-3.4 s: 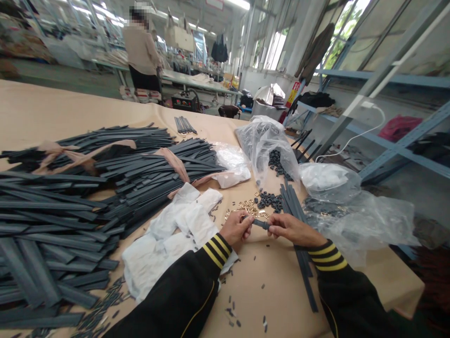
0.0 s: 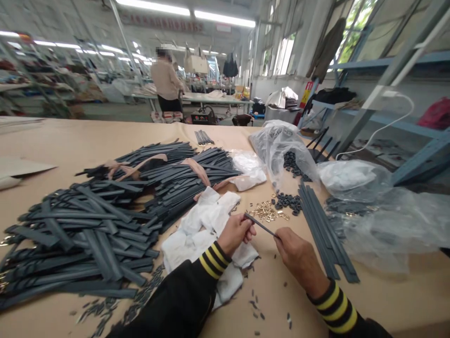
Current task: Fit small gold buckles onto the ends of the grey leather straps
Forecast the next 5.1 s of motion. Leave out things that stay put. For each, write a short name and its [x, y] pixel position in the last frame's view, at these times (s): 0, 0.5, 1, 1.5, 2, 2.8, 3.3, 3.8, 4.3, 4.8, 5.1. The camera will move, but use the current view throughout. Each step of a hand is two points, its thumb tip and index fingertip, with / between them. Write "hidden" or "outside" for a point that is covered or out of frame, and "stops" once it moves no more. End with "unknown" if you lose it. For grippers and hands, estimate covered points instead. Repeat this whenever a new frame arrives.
grey leather strap: [274, 235] [276, 241] [282, 236] [296, 246] [296, 228] [277, 234] [272, 240] [275, 242] [272, 227] [280, 218] [304, 210]
small dark keeper loop: hidden hidden hidden hidden hidden [261, 231] [259, 232] [262, 234] [267, 222] hidden hidden
left hand: [257, 220]/[256, 226] [254, 218]/[256, 219] [256, 223]/[253, 223] [252, 216]/[249, 213] [272, 250]/[274, 251] [262, 227]/[258, 231] [257, 226]/[257, 229] [251, 226]/[254, 229] [247, 216]/[248, 220] [258, 220]/[255, 226] [274, 205]/[274, 207]
right hand: [276, 239]/[276, 244] [285, 242]/[277, 243] [286, 240]/[279, 230] [290, 237]/[290, 239] [298, 223]/[300, 220] [268, 233]/[267, 236] [262, 233]/[262, 237] [265, 235]/[265, 238] [269, 225]/[268, 229] [278, 215]/[276, 216] [300, 204]/[298, 206]

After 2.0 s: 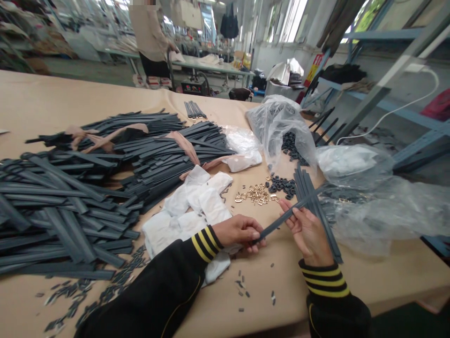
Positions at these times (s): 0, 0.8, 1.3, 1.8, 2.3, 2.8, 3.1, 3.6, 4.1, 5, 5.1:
grey leather strap: [288, 213] [268, 218] [262, 224] [265, 225] [263, 210] [272, 202] [298, 194] [285, 196] [263, 202] [262, 211] [261, 212]
small dark keeper loop: hidden [252, 215] [249, 215] [252, 217] [258, 206] hidden hidden hidden hidden hidden hidden
small dark keeper loop: hidden hidden hidden hidden hidden hidden [271, 181] [268, 183] [251, 191] [255, 202] [254, 203]
left hand: [262, 235]/[263, 235] [253, 210]/[248, 215] [247, 210]/[248, 212] [241, 209]/[244, 212] [238, 199]/[239, 202] [249, 203]/[246, 209] [267, 188]/[267, 190] [268, 185]/[269, 183] [251, 191]/[246, 192] [267, 207]/[263, 212] [266, 209]/[263, 216]
right hand: [291, 207]/[293, 205] [258, 217]/[257, 220] [252, 217]/[252, 221] [255, 218]/[255, 221] [260, 208]/[259, 212] [270, 199]/[268, 200] [295, 189]/[292, 190] [282, 195]/[280, 196] [261, 201]/[260, 206] [263, 201]/[257, 205] [260, 203]/[257, 209]

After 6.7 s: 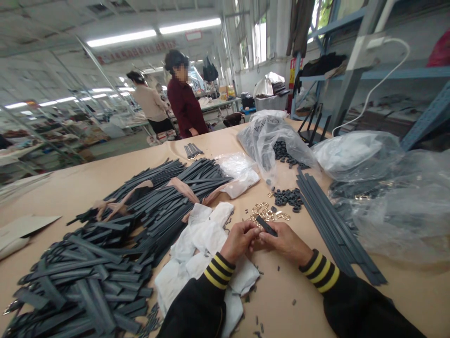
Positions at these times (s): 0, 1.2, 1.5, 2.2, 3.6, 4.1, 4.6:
grey leather strap: [274, 233] [267, 236] [270, 227] [265, 238] [272, 231] [264, 243] [280, 244]
left hand: [262, 227]/[259, 233] [257, 227]/[253, 228] [255, 222]/[254, 225] [261, 231]/[260, 233] [261, 227]/[265, 235] [264, 236]/[263, 240] [266, 232]/[261, 240]
right hand: [261, 234]/[263, 241] [262, 234]/[256, 233] [267, 224]/[266, 226] [263, 237]/[264, 240] [264, 234]/[272, 230] [259, 243]/[267, 231] [269, 252]/[277, 256]

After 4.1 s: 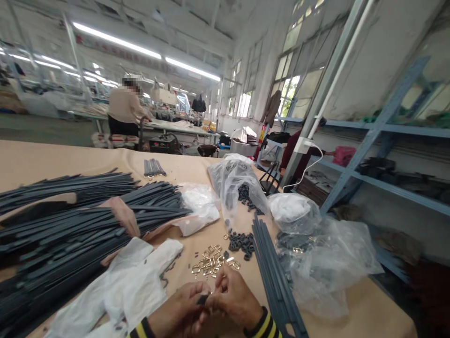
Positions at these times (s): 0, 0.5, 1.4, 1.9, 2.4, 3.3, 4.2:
grey leather strap: [210, 303] [228, 305] [236, 301] [238, 298] [245, 289] [239, 275] [241, 275]
small gold buckle: hidden hidden hidden [226, 254] [225, 288] [213, 295] [213, 294]
small dark keeper loop: hidden hidden [227, 298] [227, 296] [225, 291] [221, 284] [220, 292]
left hand: [211, 294]/[210, 300] [215, 288]/[207, 299] [213, 290]/[210, 299] [213, 287]/[210, 296] [212, 283]/[209, 291] [213, 287]/[211, 292] [214, 290]/[213, 295]
right hand: [204, 304]/[216, 286] [214, 317]/[220, 323] [227, 253]/[229, 257] [228, 258]/[228, 258] [223, 295]/[231, 291] [219, 293]/[225, 293] [224, 296]/[228, 290]

